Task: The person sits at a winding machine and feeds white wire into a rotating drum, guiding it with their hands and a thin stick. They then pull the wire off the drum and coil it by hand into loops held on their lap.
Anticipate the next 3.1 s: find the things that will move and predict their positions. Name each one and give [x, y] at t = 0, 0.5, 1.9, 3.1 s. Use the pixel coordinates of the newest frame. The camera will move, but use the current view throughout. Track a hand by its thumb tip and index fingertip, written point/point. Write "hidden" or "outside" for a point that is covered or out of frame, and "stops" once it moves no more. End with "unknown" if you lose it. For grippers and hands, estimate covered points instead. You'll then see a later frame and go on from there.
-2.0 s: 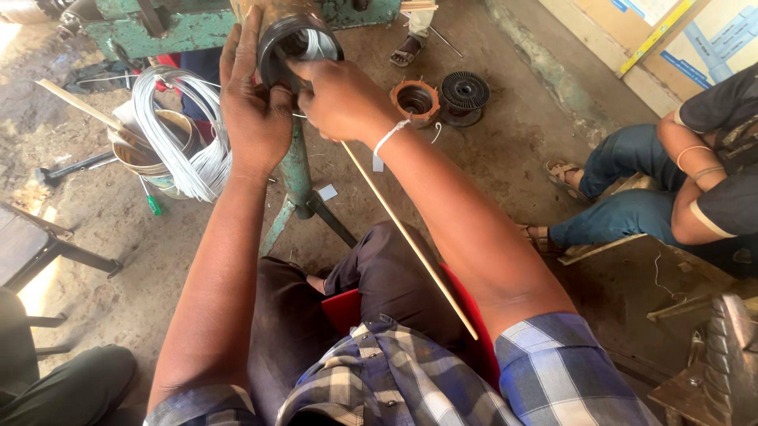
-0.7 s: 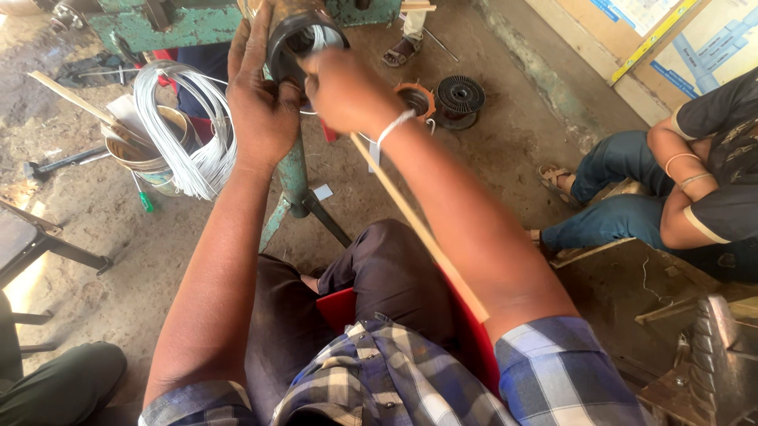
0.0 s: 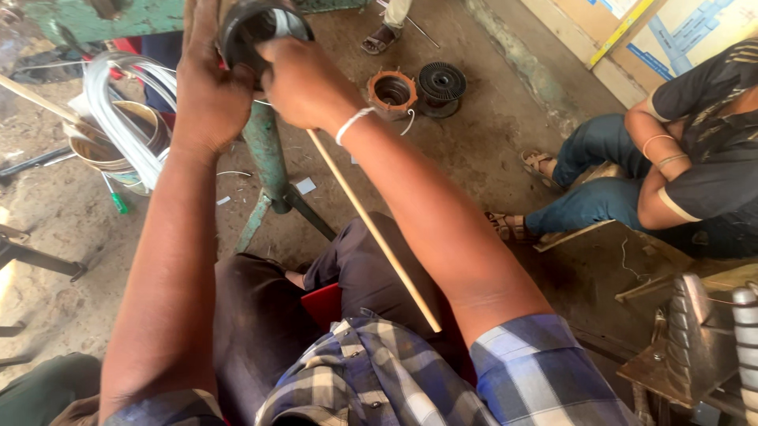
thin wooden stick: [353, 199] [327, 199] [306, 186] [323, 169]
left hand: [245, 67]/outside [236, 58]/outside [251, 56]/outside [261, 65]/outside
right hand: [273, 68]/[262, 54] [266, 63]/[253, 43] [254, 61]/[251, 58] [267, 54]/[262, 52]

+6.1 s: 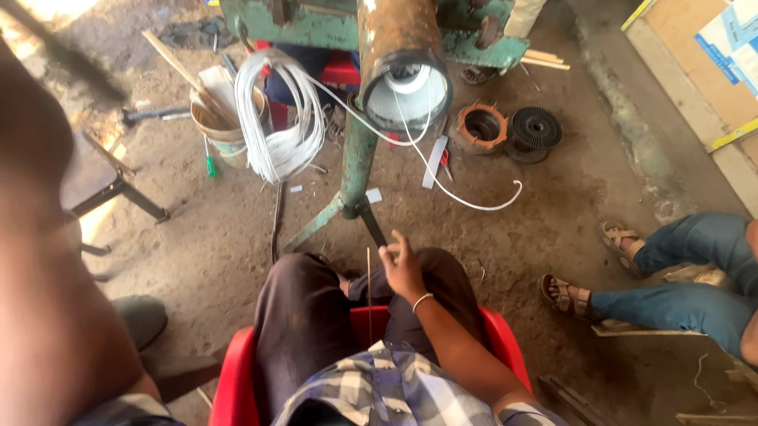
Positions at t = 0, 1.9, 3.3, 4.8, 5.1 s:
rusty metal drum (motor housing): [399, 41] [407, 33] [348, 9] outside outside
green swivelling machine cradle: [353, 26] [358, 24] [400, 36] [402, 40] [405, 67]
left hand: [44, 33]/[49, 9] outside [325, 119]/[270, 78] [302, 96]/[297, 51] [329, 118]/[313, 69]
right hand: [378, 245]/[392, 226] [477, 226]/[541, 182] [453, 54]/[472, 14] [424, 88]/[446, 34] [369, 225]/[363, 140]

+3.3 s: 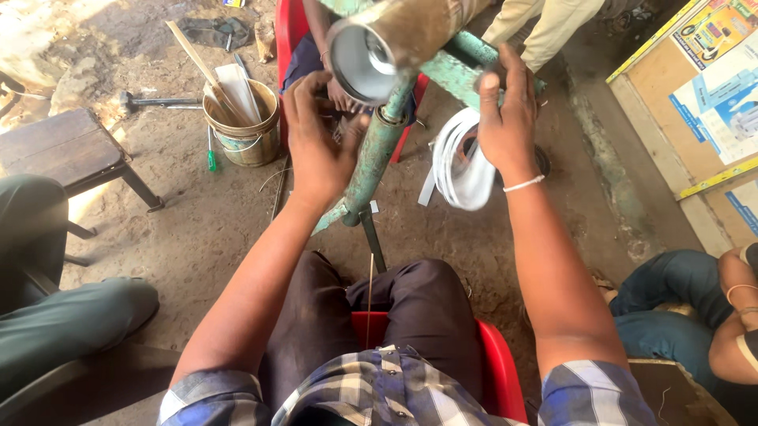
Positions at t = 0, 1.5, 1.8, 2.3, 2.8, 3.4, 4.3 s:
rusty metal drum (motor housing): [409, 26] [413, 17] [439, 19] [489, 57] [462, 54] stops
green swivelling machine cradle: [444, 57] [453, 59] [469, 80] [400, 61] [422, 48] stops
left hand: [371, 120]/[328, 77] [345, 98]/[349, 56] [373, 120]/[369, 74] [374, 126]/[369, 91] [442, 135]/[436, 84] [441, 193]/[453, 190] [440, 169]/[444, 169]
right hand: [490, 78]/[507, 46] [464, 104]/[487, 60] [415, 216]/[423, 138] [554, 216]/[630, 178] [509, 208]/[530, 176] [463, 198]/[461, 180] [440, 181]/[432, 156]

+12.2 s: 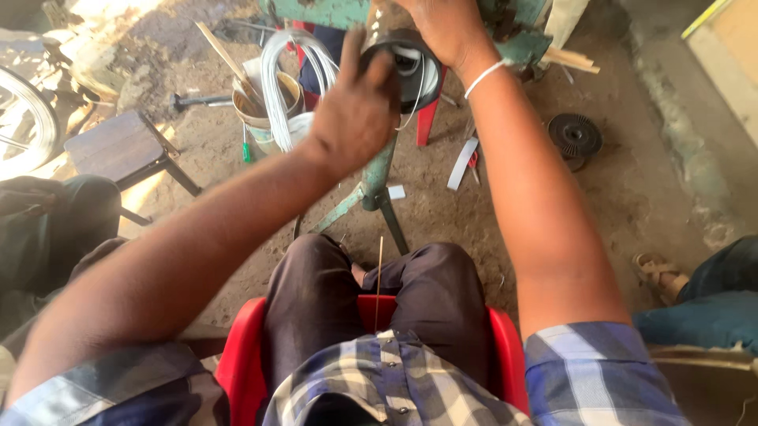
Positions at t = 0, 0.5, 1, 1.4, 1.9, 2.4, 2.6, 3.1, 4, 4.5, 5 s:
left hand: [387, 118]/[381, 102] [394, 102]/[395, 82] [393, 126]/[402, 77] [394, 106]/[397, 47] [387, 105]/[396, 57] [415, 114]/[405, 93] [412, 95]/[393, 102] [400, 84]/[401, 88] [411, 89]/[405, 97] [386, 103]/[383, 74] [400, 101]/[396, 83]

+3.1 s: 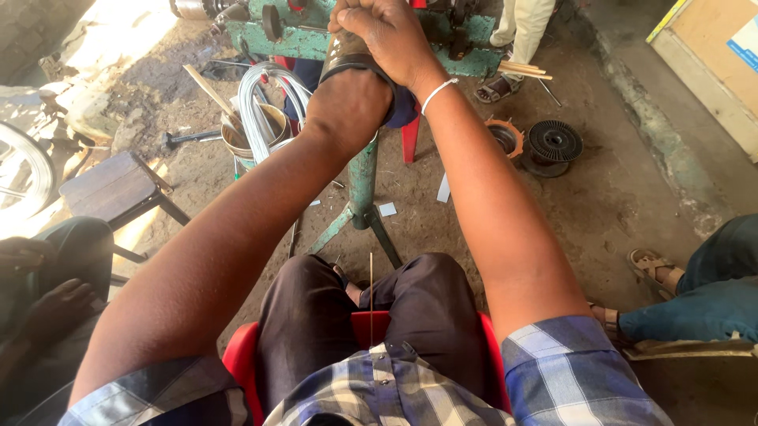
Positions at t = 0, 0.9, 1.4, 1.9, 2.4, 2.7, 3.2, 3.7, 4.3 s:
left hand: [366, 104]/[368, 108] [378, 108]/[373, 116] [354, 123]/[349, 96] [367, 120]/[362, 104] [373, 120]/[364, 114] [360, 119]/[356, 106] [369, 126]/[365, 120] [358, 124]/[350, 110] [367, 122]/[359, 112]
right hand: [345, 19]/[337, 28] [346, 17]/[341, 27] [341, 11]/[337, 15] [341, 19]/[338, 31] [344, 15]/[339, 30] [349, 13]/[340, 24] [345, 11]/[342, 15] [344, 9]/[343, 17] [333, 7]/[330, 13]

